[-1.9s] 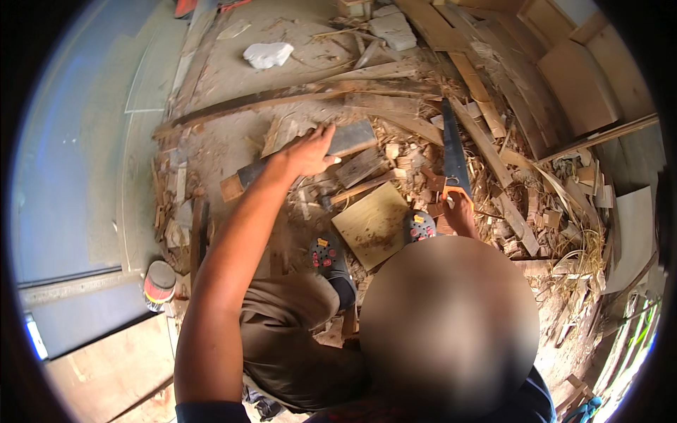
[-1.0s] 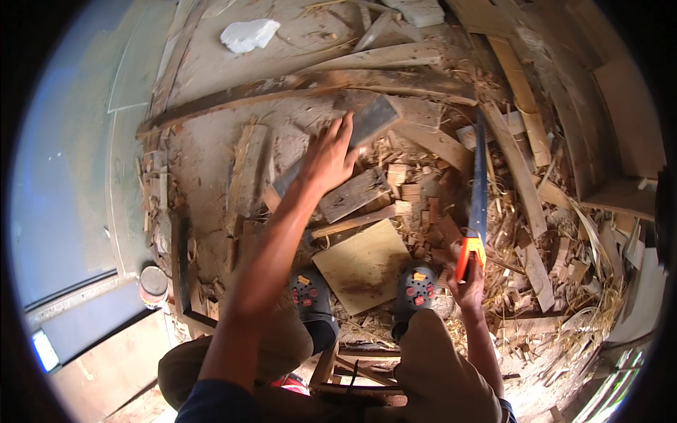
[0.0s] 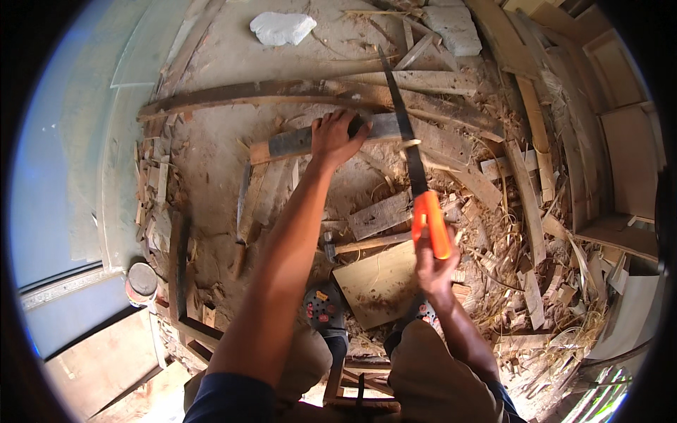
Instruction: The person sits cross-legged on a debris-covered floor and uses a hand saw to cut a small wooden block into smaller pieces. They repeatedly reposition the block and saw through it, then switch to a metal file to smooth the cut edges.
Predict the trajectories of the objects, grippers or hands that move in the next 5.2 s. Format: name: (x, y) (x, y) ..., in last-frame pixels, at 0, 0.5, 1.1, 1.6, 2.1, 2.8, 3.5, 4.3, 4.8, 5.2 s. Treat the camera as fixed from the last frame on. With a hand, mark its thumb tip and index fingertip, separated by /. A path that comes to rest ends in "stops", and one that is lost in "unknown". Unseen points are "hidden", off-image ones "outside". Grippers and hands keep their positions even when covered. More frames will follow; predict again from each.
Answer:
hand saw with orange handle: (416, 169) (482, 189) (394, 191) (392, 194) (392, 199) (393, 198) (390, 189) (396, 199) (391, 172) (391, 196)
left hand: (373, 131)/(351, 113) (375, 130)/(349, 121) (373, 131)/(353, 124) (373, 132)/(353, 122) (375, 133)/(353, 124) (379, 135)/(353, 123) (378, 135)/(353, 123) (379, 134)/(352, 120) (377, 134)/(352, 120) (362, 116)/(353, 118)
right hand: (425, 235)/(427, 230) (449, 224)/(456, 226) (389, 256)/(398, 253) (389, 258)/(398, 262) (387, 260)/(394, 270) (391, 264)/(396, 263) (389, 256)/(389, 251) (394, 266)/(399, 260) (390, 236)/(391, 237) (386, 263)/(388, 263)

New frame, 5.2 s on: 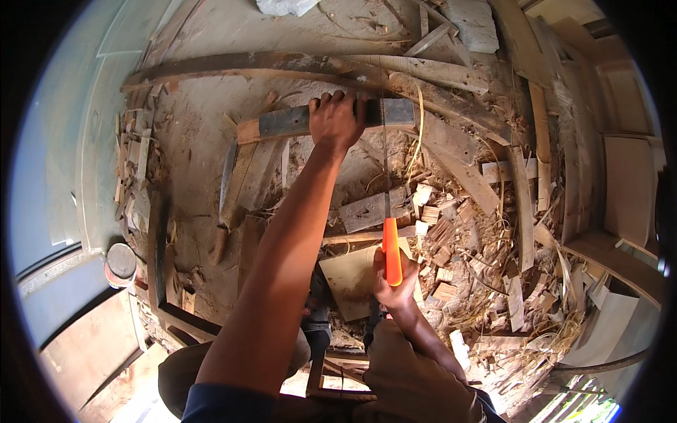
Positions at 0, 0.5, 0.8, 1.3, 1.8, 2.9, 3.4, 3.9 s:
hand saw with orange handle: (387, 190) (394, 178) (396, 177) (391, 159) (391, 136) (397, 191) (388, 140) (388, 173)
left hand: (362, 100)/(351, 100) (358, 90)/(345, 115) (363, 93)/(350, 113) (358, 96)/(347, 115) (359, 94)/(350, 113) (355, 98)/(346, 119) stops
right hand: (377, 262)/(378, 261) (386, 247)/(386, 259) (380, 250)/(388, 265) (386, 227)/(385, 234) (388, 200)/(384, 210) (397, 256)/(400, 256) (379, 208)/(378, 209) (377, 249)/(380, 245)

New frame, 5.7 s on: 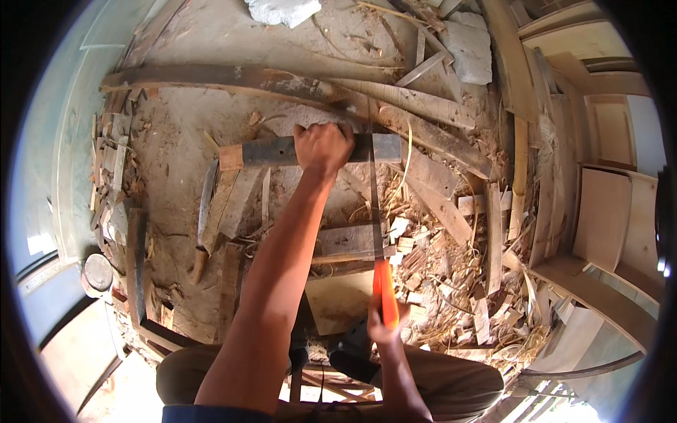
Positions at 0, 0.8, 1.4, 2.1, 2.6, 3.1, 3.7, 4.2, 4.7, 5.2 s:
hand saw with orange handle: (377, 225) (380, 231) (376, 158) (368, 214) (373, 250) (376, 242) (376, 178) (372, 228) (378, 250) (382, 237)
right hand: (369, 277)/(369, 277) (377, 297)/(381, 278) (365, 227)/(364, 227) (359, 290)/(359, 293) (373, 305)/(371, 308) (371, 305)/(374, 315) (366, 260)/(367, 268) (365, 292)/(366, 296) (370, 311)/(371, 313) (375, 301)/(373, 291)

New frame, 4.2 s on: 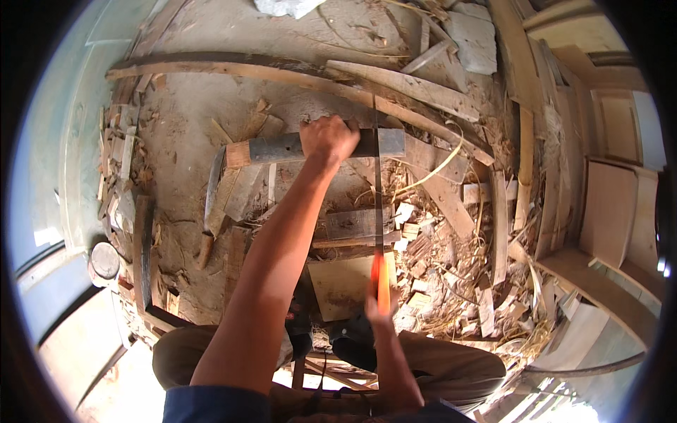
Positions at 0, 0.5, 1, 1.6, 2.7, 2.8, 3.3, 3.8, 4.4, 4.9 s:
hand saw with orange handle: (379, 217) (384, 239) (388, 226) (384, 155) (368, 230) (372, 231) (385, 232) (420, 262) (531, 269) (448, 258)
dark gray wooden block: (315, 146) (317, 143) (315, 143) (319, 142) (321, 152) (326, 153) (325, 146) (323, 153) (245, 152) (272, 192)
left hand: (352, 120)/(337, 135) (352, 119)/(337, 133) (355, 119)/(340, 134) (353, 118)/(340, 134) (346, 128)/(330, 139) (347, 126)/(331, 137) (352, 116)/(335, 129) (330, 164)/(335, 123) (291, 174)/(256, 65) (285, 206)/(265, 142)
right hand: (370, 281)/(371, 285) (375, 300)/(376, 302) (380, 290)/(378, 279) (376, 235)/(378, 247) (358, 302)/(360, 304) (360, 307)/(361, 307) (369, 305)/(371, 297) (417, 295)/(415, 298) (471, 323)/(486, 319) (401, 293)/(419, 287)

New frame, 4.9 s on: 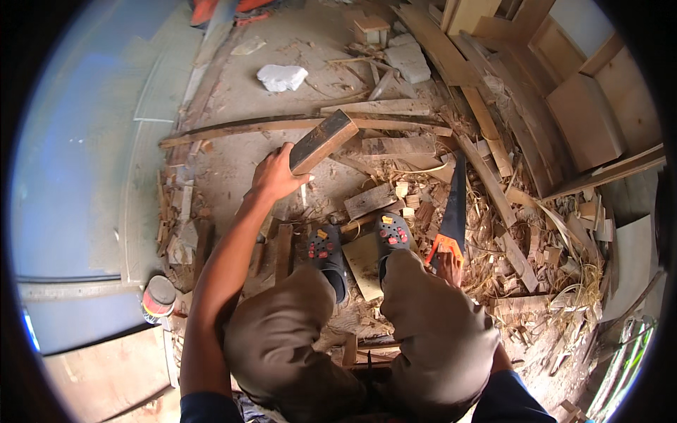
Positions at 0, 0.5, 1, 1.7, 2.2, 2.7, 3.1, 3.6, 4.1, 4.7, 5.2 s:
hand saw with orange handle: (453, 217) (445, 207) (445, 207) (445, 207) (445, 207) (452, 216) (447, 196) (367, 94) (350, 131) (358, 156) (363, 159)
dark gray wooden block: (298, 161) (305, 157) (307, 153) (303, 144) (316, 150) (324, 146) (318, 147) (319, 157) stops
short brown wooden plank: (397, 147) (397, 147) (372, 159) (360, 129) (370, 143) stops
left hand: (309, 179)/(291, 146) (312, 172)/(297, 147) (314, 170)/(298, 145) (314, 160)/(295, 136) (338, 163)/(314, 138) (380, 191)/(381, 163) (325, 130)/(311, 125) (321, 137)/(319, 153) (317, 136)/(316, 151) (321, 138)/(321, 153) (323, 140)/(321, 155)
right hand: (429, 265)/(442, 254) (406, 169)/(408, 136) (390, 169)/(388, 148) (363, 150)/(379, 130) (385, 162)/(392, 143) (424, 251)/(439, 254) (445, 232)/(443, 235) (392, 121)/(393, 126) (371, 169)/(373, 163) (378, 203)/(378, 192) (384, 207)/(384, 198)

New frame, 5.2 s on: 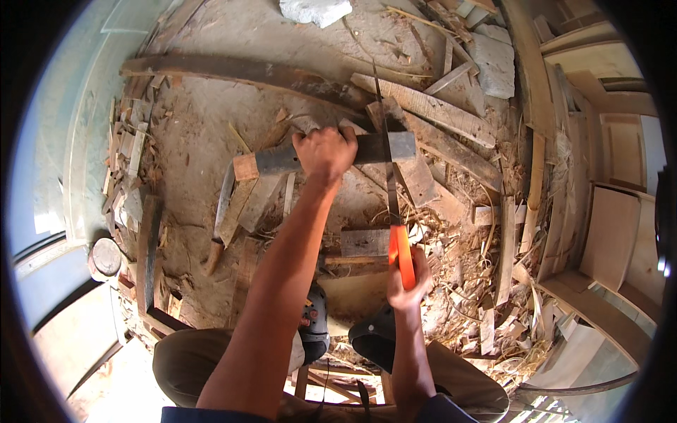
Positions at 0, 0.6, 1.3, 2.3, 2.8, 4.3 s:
hand saw with orange handle: (392, 194) (388, 221) (388, 190) (390, 222) (396, 252) (394, 155)
right hand: (394, 272)/(397, 258) (387, 292)/(391, 278) (375, 269)/(379, 268) (382, 298)/(384, 298) (385, 313)/(388, 303) (385, 240)/(387, 246)

